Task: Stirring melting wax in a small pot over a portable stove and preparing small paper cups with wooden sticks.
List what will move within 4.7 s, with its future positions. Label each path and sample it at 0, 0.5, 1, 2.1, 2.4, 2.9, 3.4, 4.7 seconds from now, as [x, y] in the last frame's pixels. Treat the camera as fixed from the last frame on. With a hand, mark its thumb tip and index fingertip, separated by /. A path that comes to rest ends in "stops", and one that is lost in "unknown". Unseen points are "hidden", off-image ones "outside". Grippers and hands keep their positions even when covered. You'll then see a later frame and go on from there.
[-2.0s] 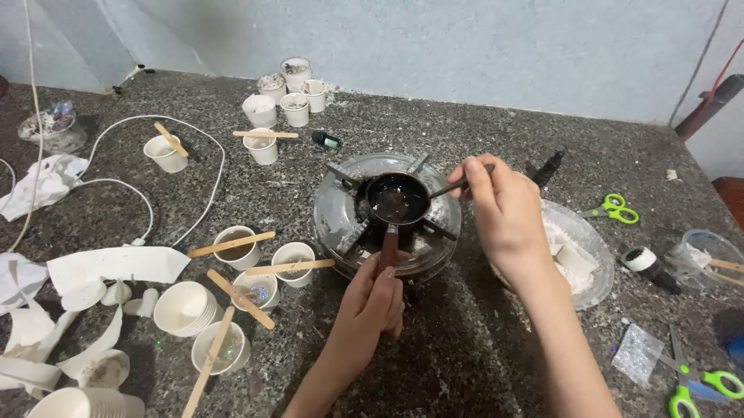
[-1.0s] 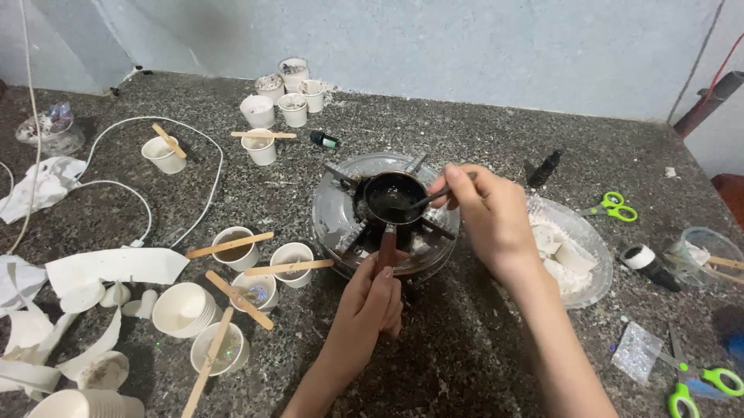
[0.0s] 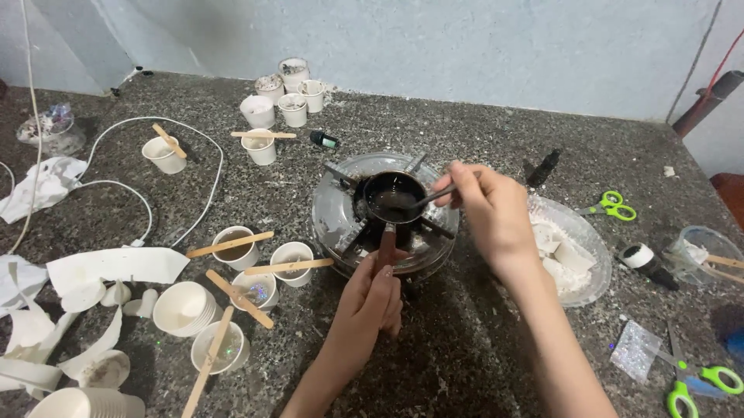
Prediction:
right hand: [456, 166]/[435, 187] [454, 167]/[435, 189] [450, 169]/[430, 189] [443, 173]/[418, 190] [453, 172]/[433, 184] [444, 175]/[424, 186] [442, 175]/[423, 191] [455, 167]/[434, 190]

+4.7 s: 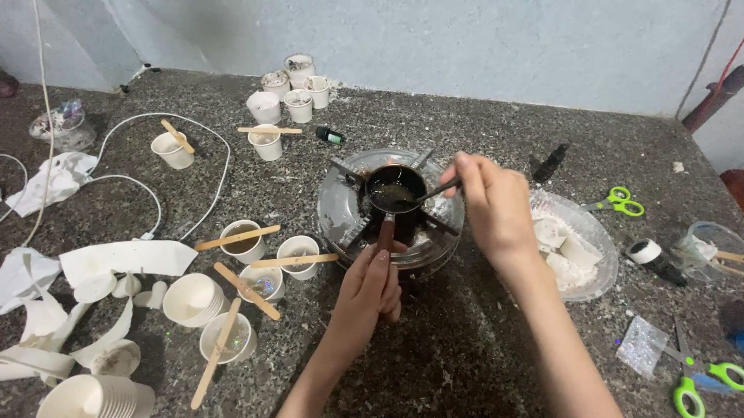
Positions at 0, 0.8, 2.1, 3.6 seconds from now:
small black pot with wooden handle: [394, 196] [395, 196] [396, 190] [473, 291]
metal spoon: [438, 190] [436, 190] [515, 294] [515, 294]
left hand: [386, 253]/[412, 251] [388, 253]/[412, 249] [380, 242]/[413, 246] [453, 377]/[427, 353]
right hand: [460, 160]/[439, 182] [456, 162]/[436, 188] [461, 265]/[448, 284] [491, 369]/[482, 368]

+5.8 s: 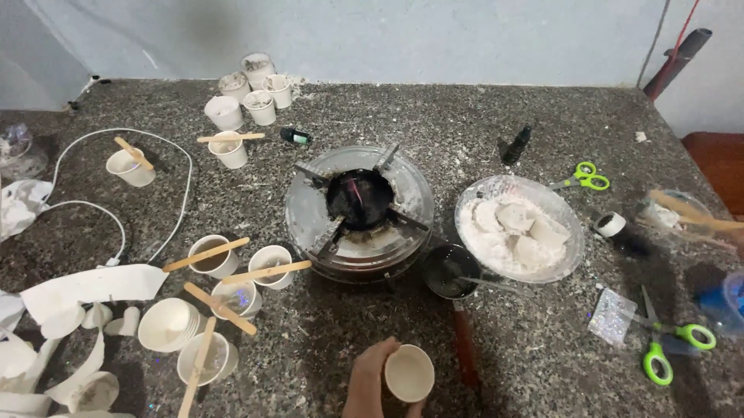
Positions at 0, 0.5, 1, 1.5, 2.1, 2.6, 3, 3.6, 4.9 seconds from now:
white paper cup: [409, 374] [410, 368] [410, 367] [401, 359] stops
wooden craft stick: hidden [396, 358] [392, 354] [387, 344] [397, 350] stops
left hand: [399, 339]/[396, 340] [423, 385]/[362, 333] [412, 375]/[387, 334] [418, 373]/[380, 330] [423, 384]/[378, 333] [410, 384]/[366, 338] [406, 382]/[368, 340] [397, 379]/[361, 342] [392, 383]/[362, 345]

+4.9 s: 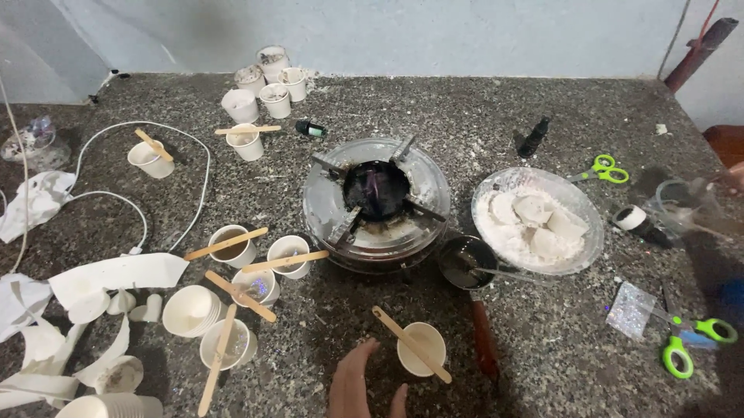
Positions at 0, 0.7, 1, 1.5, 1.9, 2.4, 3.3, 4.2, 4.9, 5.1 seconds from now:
wooden craft stick: [412, 345] [418, 346] [406, 356] [426, 364] [424, 361] [426, 362] [421, 362] [421, 338] [428, 347] [427, 347]
small white candle wick: hidden [474, 332] [425, 343] hidden hidden hidden hidden hidden hidden hidden
left hand: [408, 377]/[377, 339] [413, 350]/[406, 318] [395, 346]/[396, 329] [413, 352]/[416, 333] [409, 348]/[409, 322] [412, 347]/[410, 322] [406, 350]/[403, 326] [405, 354]/[401, 367] [407, 360]/[402, 374] [410, 361]/[404, 374]
right hand: [691, 192]/[690, 193] [511, 347]/[484, 335] [441, 363]/[426, 348] [418, 363]/[420, 357] [418, 370]/[423, 362] [423, 354]/[423, 350] [431, 353]/[442, 348] [435, 345]/[478, 341] [428, 357]/[474, 348] [428, 356]/[475, 347]

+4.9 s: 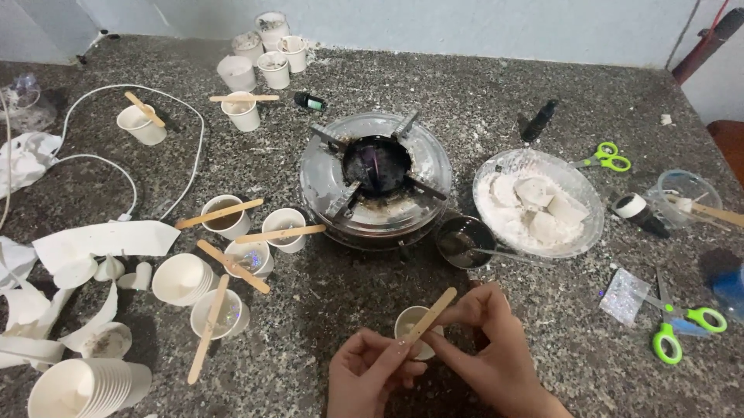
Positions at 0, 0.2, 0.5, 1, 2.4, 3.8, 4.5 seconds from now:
white paper cup: [418, 331] [418, 331] [418, 331] [418, 331] [418, 331] [412, 318] [410, 297]
wooden craft stick: [424, 324] [423, 324] [421, 325] [415, 318] [423, 324] [408, 303] [413, 281]
left hand: [403, 336]/[398, 349] [406, 336]/[399, 349] [404, 337]/[397, 350] [399, 333]/[394, 346] [405, 336]/[402, 350] [394, 315]/[388, 330] [396, 291]/[389, 302]
right hand: [425, 333]/[472, 324] [425, 332]/[473, 324] [424, 337]/[469, 327] [434, 324]/[443, 315] [423, 335]/[468, 346] [415, 321]/[453, 325] [412, 302]/[456, 305]

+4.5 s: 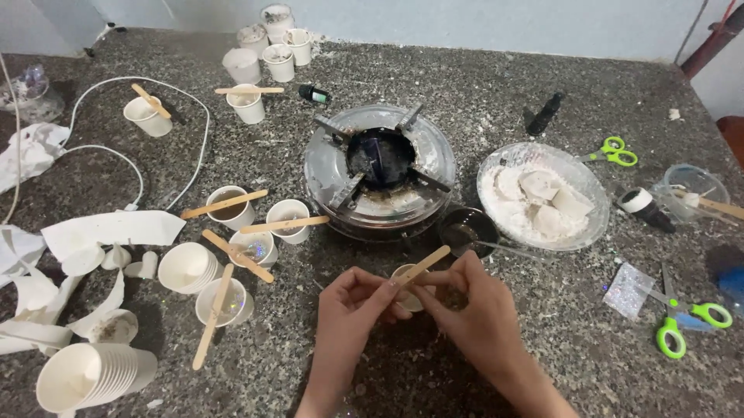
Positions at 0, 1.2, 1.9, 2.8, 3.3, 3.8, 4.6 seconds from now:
wooden craft stick: [414, 272] [419, 279] [412, 277] [419, 276] [424, 276] [419, 271] [412, 295]
left hand: [397, 281]/[390, 293] [401, 284]/[393, 300] [404, 289]/[403, 282] [411, 287]/[409, 285] [410, 285]/[406, 282] [414, 284]/[408, 280] [427, 317]/[398, 264]
right hand: [413, 293]/[457, 296] [418, 291]/[460, 304] [413, 293]/[455, 303] [414, 296]/[454, 310] [416, 290]/[453, 298] [417, 285]/[417, 274] [471, 297]/[456, 312]

